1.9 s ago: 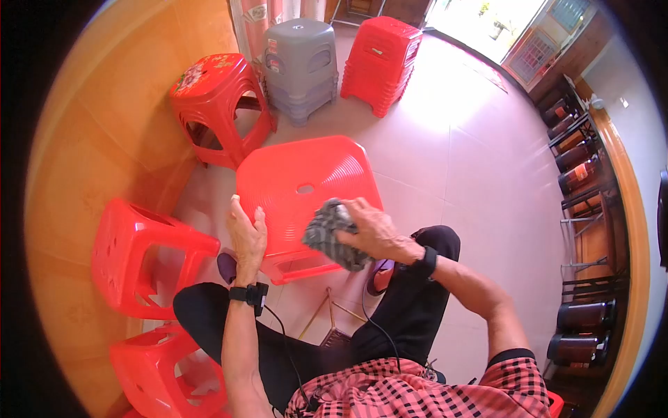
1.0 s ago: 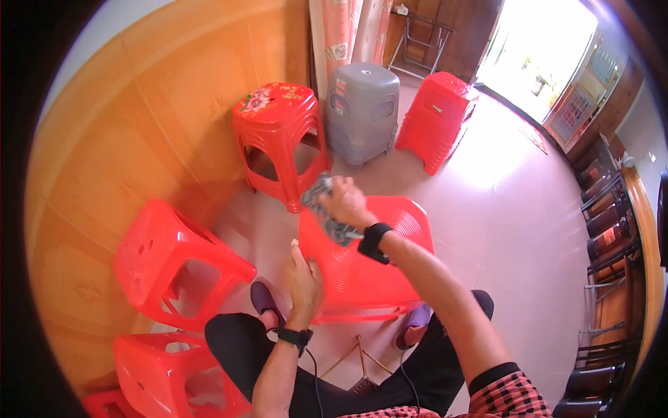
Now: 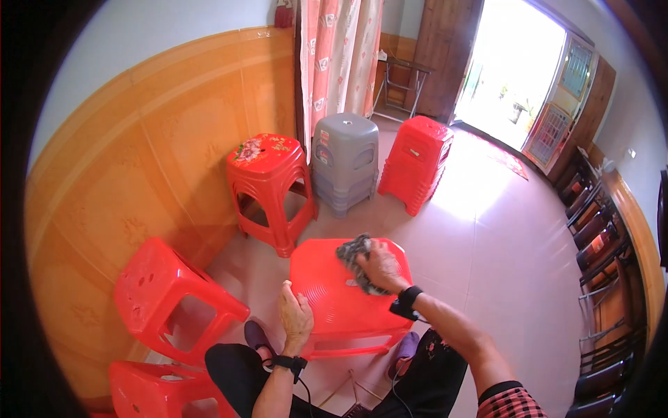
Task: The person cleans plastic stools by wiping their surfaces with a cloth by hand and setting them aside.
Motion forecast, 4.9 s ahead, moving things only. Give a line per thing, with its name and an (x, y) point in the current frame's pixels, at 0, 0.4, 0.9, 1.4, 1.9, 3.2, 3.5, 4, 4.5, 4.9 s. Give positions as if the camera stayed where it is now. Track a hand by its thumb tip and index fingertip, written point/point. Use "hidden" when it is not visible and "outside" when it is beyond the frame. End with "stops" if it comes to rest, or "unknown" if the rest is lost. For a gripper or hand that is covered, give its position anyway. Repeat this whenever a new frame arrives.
grey striped cloth: (359, 262) (316, 289) (393, 283) (308, 283) (309, 291) (320, 313) (334, 309) (322, 281) (305, 247) (295, 295)
left hand: (299, 293)/(287, 278) (298, 298)/(285, 281) (298, 292)/(286, 279) (304, 289)/(283, 280) (304, 286)/(286, 276) (287, 281)/(283, 278) (329, 300)/(304, 277) (322, 275)/(315, 248) (307, 234)/(295, 220) (296, 288)/(281, 272)
right hand: (357, 254)/(371, 242) (313, 281)/(322, 261) (394, 275)/(407, 260) (303, 273)/(315, 255) (307, 286)/(320, 272) (313, 304)/(328, 288) (354, 288)/(360, 270) (367, 289)/(372, 278) stops

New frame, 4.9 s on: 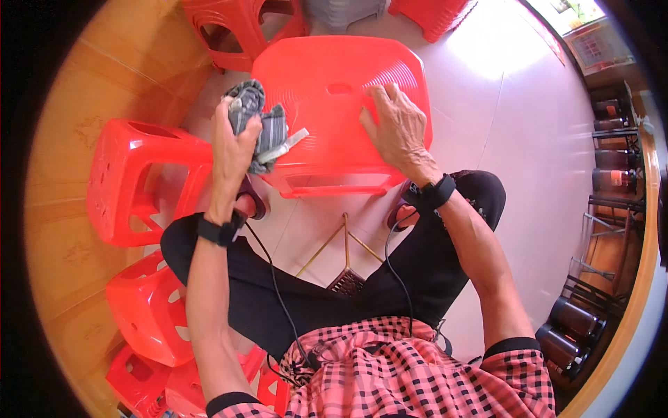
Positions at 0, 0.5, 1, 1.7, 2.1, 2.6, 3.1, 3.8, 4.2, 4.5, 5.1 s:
grey striped cloth: (257, 125) (275, 174) (330, 231) (379, 208) (363, 200) (371, 186) (391, 129) (397, 130) (376, 116) (368, 130) (354, 201)
plain red plastic stool: (339, 107) (345, 107) (343, 107) (377, 98) (355, 109) (329, 112) (327, 108) (338, 93) (344, 83) (348, 86) (348, 87)
left hand: (256, 114)/(235, 96) (282, 173)/(239, 157) (332, 226)/(311, 195) (378, 195)/(369, 162) (324, 61)/(314, 34) (288, 90)/(271, 55) (277, 139)/(256, 97) (324, 135)/(317, 98) (325, 140)/(316, 100) (330, 137)/(316, 98) unknown
right hand: (365, 108)/(373, 95) (365, 106)/(374, 93) (364, 107)/(373, 95) (376, 204)/(363, 165) (370, 186)/(357, 179) (383, 169)/(375, 162) (415, 116)/(406, 106) (411, 115)/(412, 116) (375, 106)/(388, 103) (366, 134)/(379, 126) (353, 204)/(357, 188)

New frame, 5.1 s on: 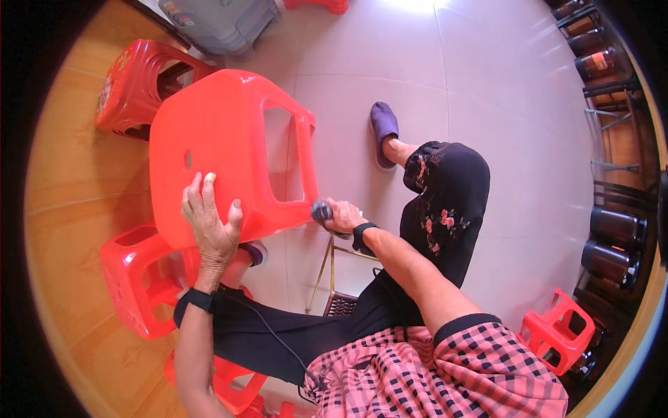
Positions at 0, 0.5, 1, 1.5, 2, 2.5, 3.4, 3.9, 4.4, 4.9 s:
grey striped cloth: (327, 215) (319, 123) (316, 166) (325, 213) (309, 217) (270, 83) (286, 212) (277, 117) (304, 103) (320, 117)
plain red plastic stool: (224, 150) (226, 149) (228, 149) (222, 156) (213, 167) (213, 163) (223, 160) (232, 170) (232, 163) (234, 142)
right hand: (326, 219)/(325, 201) (316, 119)/(325, 107) (313, 169)/(321, 152) (321, 203)/(331, 195) (296, 206)/(309, 205) (267, 71)/(281, 60) (290, 218)/(293, 189) (281, 113)/(297, 89) (304, 96)/(317, 85) (322, 113)/(333, 109)

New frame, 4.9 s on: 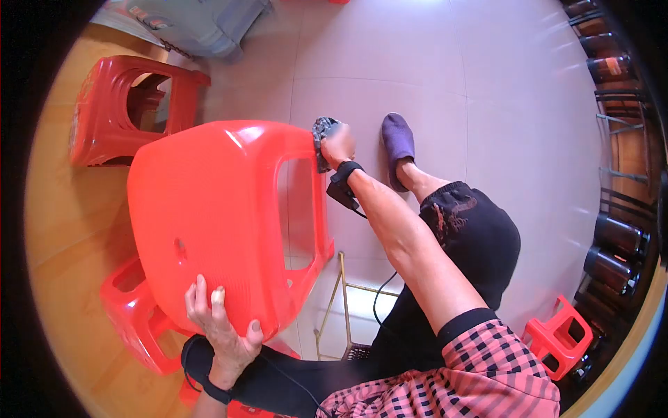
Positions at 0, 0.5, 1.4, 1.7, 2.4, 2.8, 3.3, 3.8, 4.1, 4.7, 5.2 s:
grey striped cloth: (325, 138) (334, 146) (324, 156) (301, 196) (319, 324) (309, 346) (277, 288) (240, 247) (240, 261) (248, 215) (288, 146)
plain red plastic stool: (224, 228) (221, 237) (214, 256) (214, 266) (213, 263) (202, 276) (204, 276) (202, 212) (196, 212) (200, 208) (218, 254)
right hand: (327, 134)/(339, 127) (340, 146)/(346, 138) (319, 147)/(317, 134) (301, 194)/(287, 159) (323, 324)/(296, 305) (316, 340)/(288, 323) (288, 287)/(276, 258) (243, 245)/(236, 205) (246, 261)/(239, 219) (257, 207)/(264, 170) (300, 135)/(313, 109)

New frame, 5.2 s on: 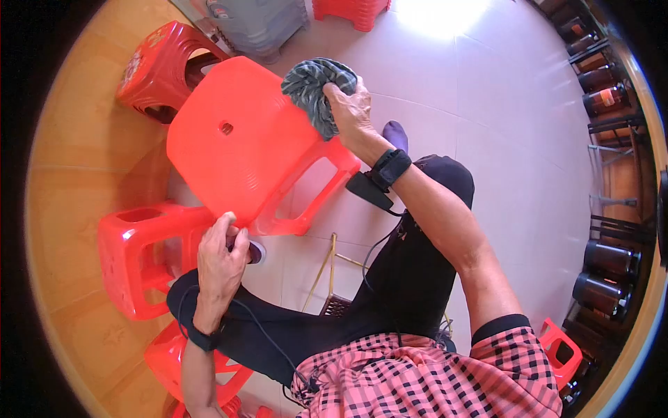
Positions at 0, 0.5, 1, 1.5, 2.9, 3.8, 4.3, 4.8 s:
grey striped cloth: (317, 92) (347, 130) (311, 173) (273, 231) (345, 152) (359, 169) (352, 133) (322, 96)
left hand: (241, 232)/(224, 205) (248, 164)/(245, 137) (250, 162)/(247, 133) (248, 158)/(246, 130) (251, 163)/(246, 133) unknown
right hand: (327, 83)/(336, 76) (348, 131)/(364, 119) (301, 180)/(318, 166) (277, 244)/(284, 211) (336, 154)/(355, 138) (359, 163)/(366, 163) (348, 127)/(358, 121) (317, 111)/(329, 94)

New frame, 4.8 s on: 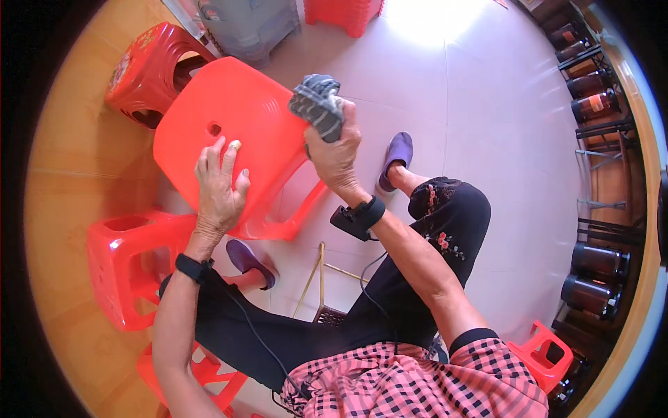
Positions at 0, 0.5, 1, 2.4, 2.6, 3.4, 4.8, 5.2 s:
grey striped cloth: (317, 106) (253, 187) (268, 165) (304, 106) (306, 112) (317, 169) (316, 179) (296, 169)
plain red plastic stool: (238, 144) (248, 139) (244, 137) (236, 139) (234, 144) (240, 144) (225, 146) (220, 146)
left hand: (242, 172)/(234, 141) (249, 175)/(233, 138) (250, 153)/(236, 126) (166, 167)/(143, 164) (184, 169)/(164, 150) (239, 140)/(228, 115) (240, 131)/(225, 108) (241, 131)/(225, 107)
right hand: (311, 121)/(325, 103) (251, 214)/(263, 181) (265, 173)/(276, 148) (300, 103)/(309, 85) (304, 112)/(313, 92) (319, 174)/(329, 160) (312, 172)/(316, 157) (289, 185)/(302, 166)

